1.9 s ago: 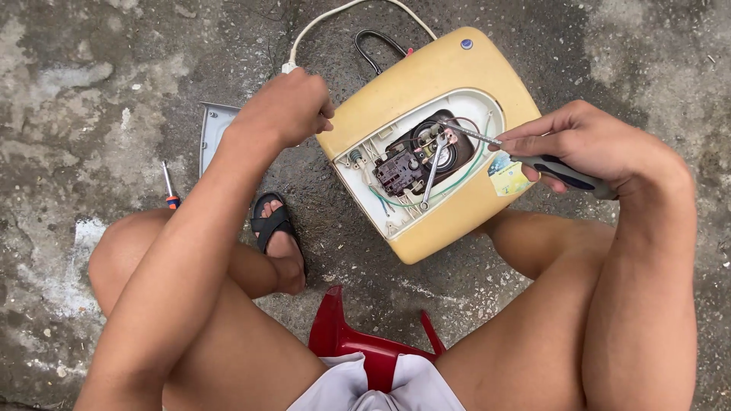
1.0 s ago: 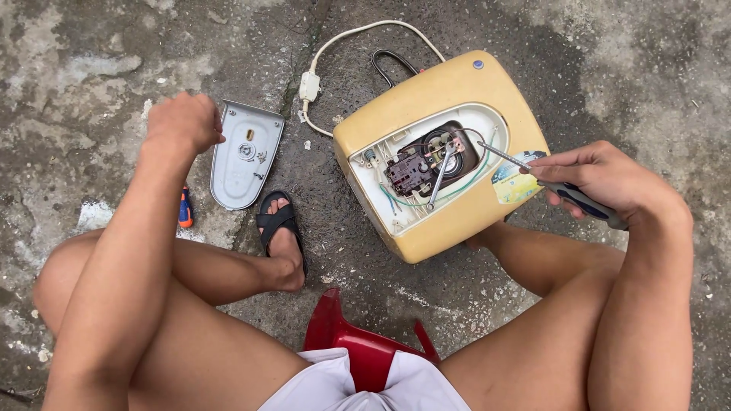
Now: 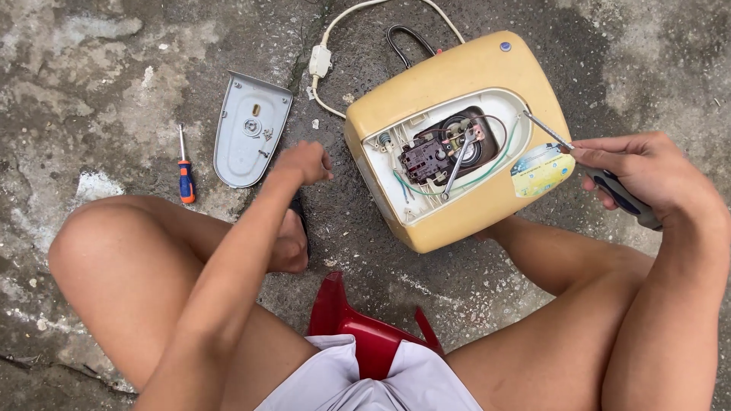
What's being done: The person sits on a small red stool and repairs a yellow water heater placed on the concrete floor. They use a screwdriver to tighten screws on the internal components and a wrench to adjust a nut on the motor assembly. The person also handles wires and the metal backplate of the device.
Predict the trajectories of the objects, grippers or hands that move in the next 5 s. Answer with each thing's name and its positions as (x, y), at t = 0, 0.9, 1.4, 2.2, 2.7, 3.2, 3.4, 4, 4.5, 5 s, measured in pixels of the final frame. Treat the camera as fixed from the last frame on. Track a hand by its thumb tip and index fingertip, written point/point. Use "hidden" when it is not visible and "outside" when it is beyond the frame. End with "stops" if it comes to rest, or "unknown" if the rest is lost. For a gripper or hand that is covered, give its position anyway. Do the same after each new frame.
grey and black handled screwdriver: (596, 171) (622, 131) (602, 130) (585, 137) (573, 134) (566, 136) (561, 137) (563, 139) (558, 144) (555, 144)
left hand: (332, 173)/(331, 168) (361, 180)/(374, 193) (363, 184)/(371, 196) (362, 188)/(371, 192) (360, 184)/(371, 194) (364, 188)/(374, 195) (370, 189)/(375, 193) (363, 186)/(376, 191) (355, 188)/(356, 190) (365, 199)/(363, 189)
right hand: (575, 157)/(565, 153) (613, 117)/(604, 112) (593, 117)/(586, 115) (577, 124)/(570, 121) (566, 121)/(560, 117) (557, 124)/(548, 124) (555, 127)/(544, 125) (555, 131)/(545, 127) (549, 135)/(542, 132) (546, 136)/(540, 130)

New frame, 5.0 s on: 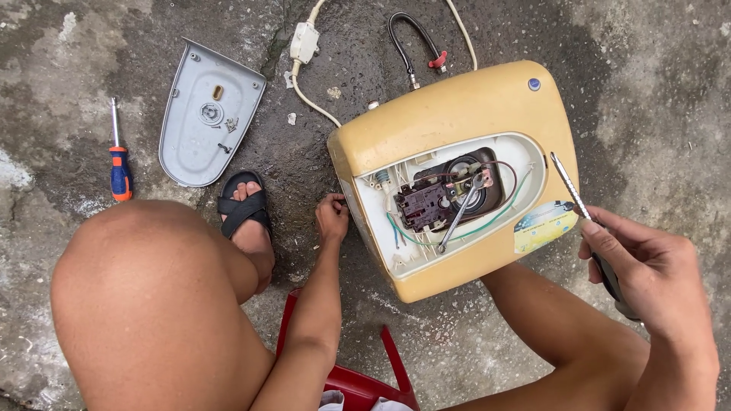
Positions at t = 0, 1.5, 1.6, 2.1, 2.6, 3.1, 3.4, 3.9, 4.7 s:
grey and black handled screwdriver: (594, 236) (573, 239) (572, 239) (567, 240) (567, 238) (555, 212) (534, 235) (500, 219) (501, 214)
left hand: (343, 210)/(343, 199) (333, 208)/(334, 204) (333, 208)/(334, 203) (333, 208)/(335, 202) (234, 163)/(232, 166) (236, 133)/(230, 125) (344, 60)/(372, 1) (445, 244)/(448, 226) (445, 205)/(448, 190)
right hand: (588, 227)/(577, 212) (572, 247)/(562, 227) (570, 248)/(560, 227) (565, 252)/(557, 228) (564, 244)/(554, 219) (552, 224)/(540, 212) (543, 244)/(529, 233) (525, 219)/(520, 217) (527, 213)/(520, 211)

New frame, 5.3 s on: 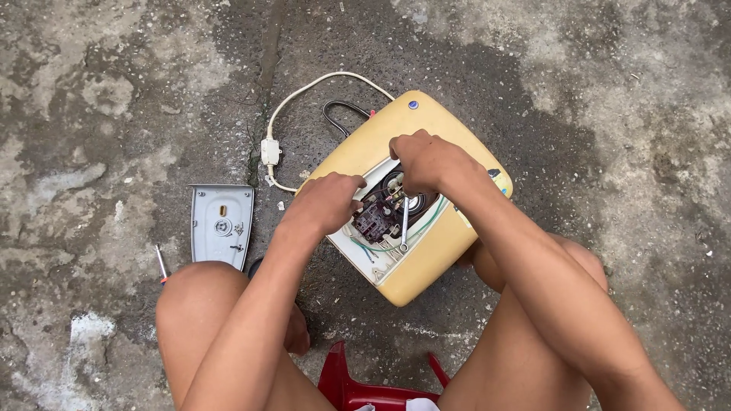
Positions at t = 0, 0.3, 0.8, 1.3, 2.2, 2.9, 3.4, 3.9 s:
grey and black handled screwdriver: (401, 186) (405, 157) (398, 159) (390, 162) hidden hidden hidden hidden
left hand: (358, 205)/(360, 192) (364, 203)/(363, 190) (395, 195)/(392, 171) (393, 191)/(391, 185) (389, 195)/(383, 196) (401, 196)/(395, 191) (386, 198)/(376, 197) (412, 198)/(403, 194)
right hand: (415, 184)/(405, 167) (395, 145)/(408, 149) (399, 152)/(408, 144) (388, 157)/(393, 140) (406, 160)/(414, 167) (411, 159)/(419, 164) (393, 167)/(405, 172) (427, 161)/(434, 169)

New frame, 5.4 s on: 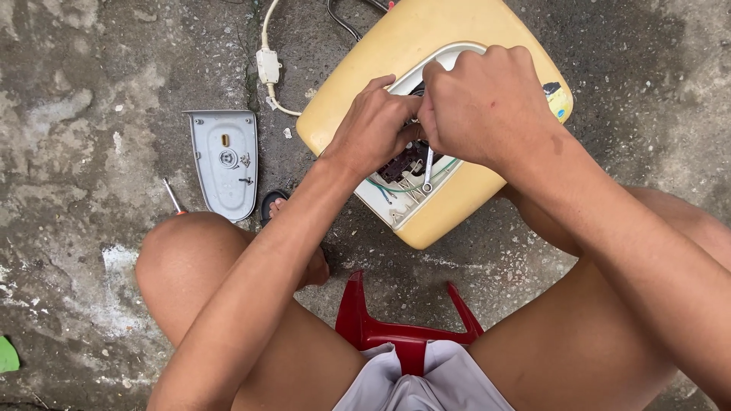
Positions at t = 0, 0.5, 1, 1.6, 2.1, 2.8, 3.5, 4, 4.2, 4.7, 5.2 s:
grey and black handled screwdriver: hidden hidden hidden hidden hidden (438, 105) (454, 87) (446, 94) (442, 98) (433, 118) (436, 132)
left hand: (420, 130)/(415, 126) (412, 131)/(412, 136) (415, 133)/(416, 137) (419, 126)/(431, 121) (408, 133)/(423, 131) (440, 135)/(428, 123) (454, 138)/(434, 110) (457, 136)/(440, 110) (433, 153)/(425, 117) (432, 148)/(433, 119) (402, 131)/(388, 94)
right hand: (432, 94)/(454, 90) (435, 93)/(451, 86) (441, 83)/(466, 87) (446, 93)/(459, 86) (436, 101)/(445, 78) (443, 85)/(445, 70) (447, 100)/(458, 62) unknown

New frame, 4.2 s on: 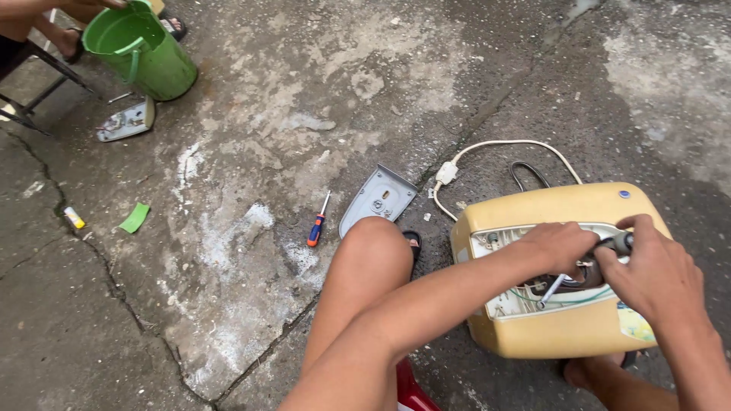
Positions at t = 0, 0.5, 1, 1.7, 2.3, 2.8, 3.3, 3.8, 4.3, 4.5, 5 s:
grey and black handled screwdriver: (612, 245) (613, 244) (612, 253) (619, 243) (626, 242) (627, 241) (628, 240) (629, 239) (635, 240) (624, 241) (619, 246)
left hand: (580, 279)/(585, 254) (588, 270)/(598, 254) (575, 245)/(573, 221) (578, 241)/(569, 223) (574, 247)/(568, 224) (572, 250)/(572, 226) (577, 245)/(566, 221) (583, 231)/(593, 219) (578, 240)/(606, 210) (575, 242)/(608, 213) (566, 245)/(602, 217)
right hand: (609, 249)/(626, 232) (615, 239)/(626, 231) (617, 246)/(632, 222) (608, 231)/(637, 211) (608, 224)/(637, 232) (616, 222)/(637, 212) (608, 223)/(634, 229) (609, 232)/(640, 218) (602, 228)/(648, 207) (611, 228)/(642, 229) (595, 227)/(638, 246)

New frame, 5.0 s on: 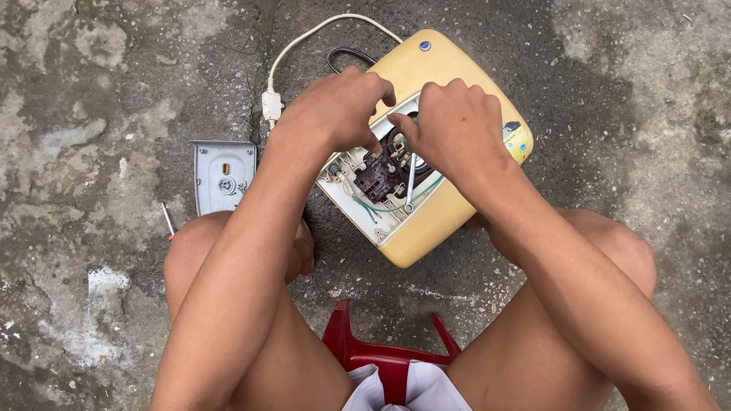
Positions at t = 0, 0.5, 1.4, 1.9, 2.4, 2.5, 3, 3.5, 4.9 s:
left hand: (373, 155)/(390, 100) (380, 151)/(389, 103) (386, 138)/(386, 110) (376, 143)/(382, 109) (383, 140)/(385, 110) (384, 139)/(385, 111) (381, 134)/(375, 129) (337, 113)/(367, 115) (372, 138)/(364, 122)
right hand: (389, 116)/(436, 109) (418, 146)/(406, 119) (406, 113)/(433, 103) (403, 111)/(437, 111) (412, 125)/(428, 117) (416, 137)/(416, 117) (414, 140)/(406, 124) (421, 140)/(421, 112) (412, 123)/(435, 96)

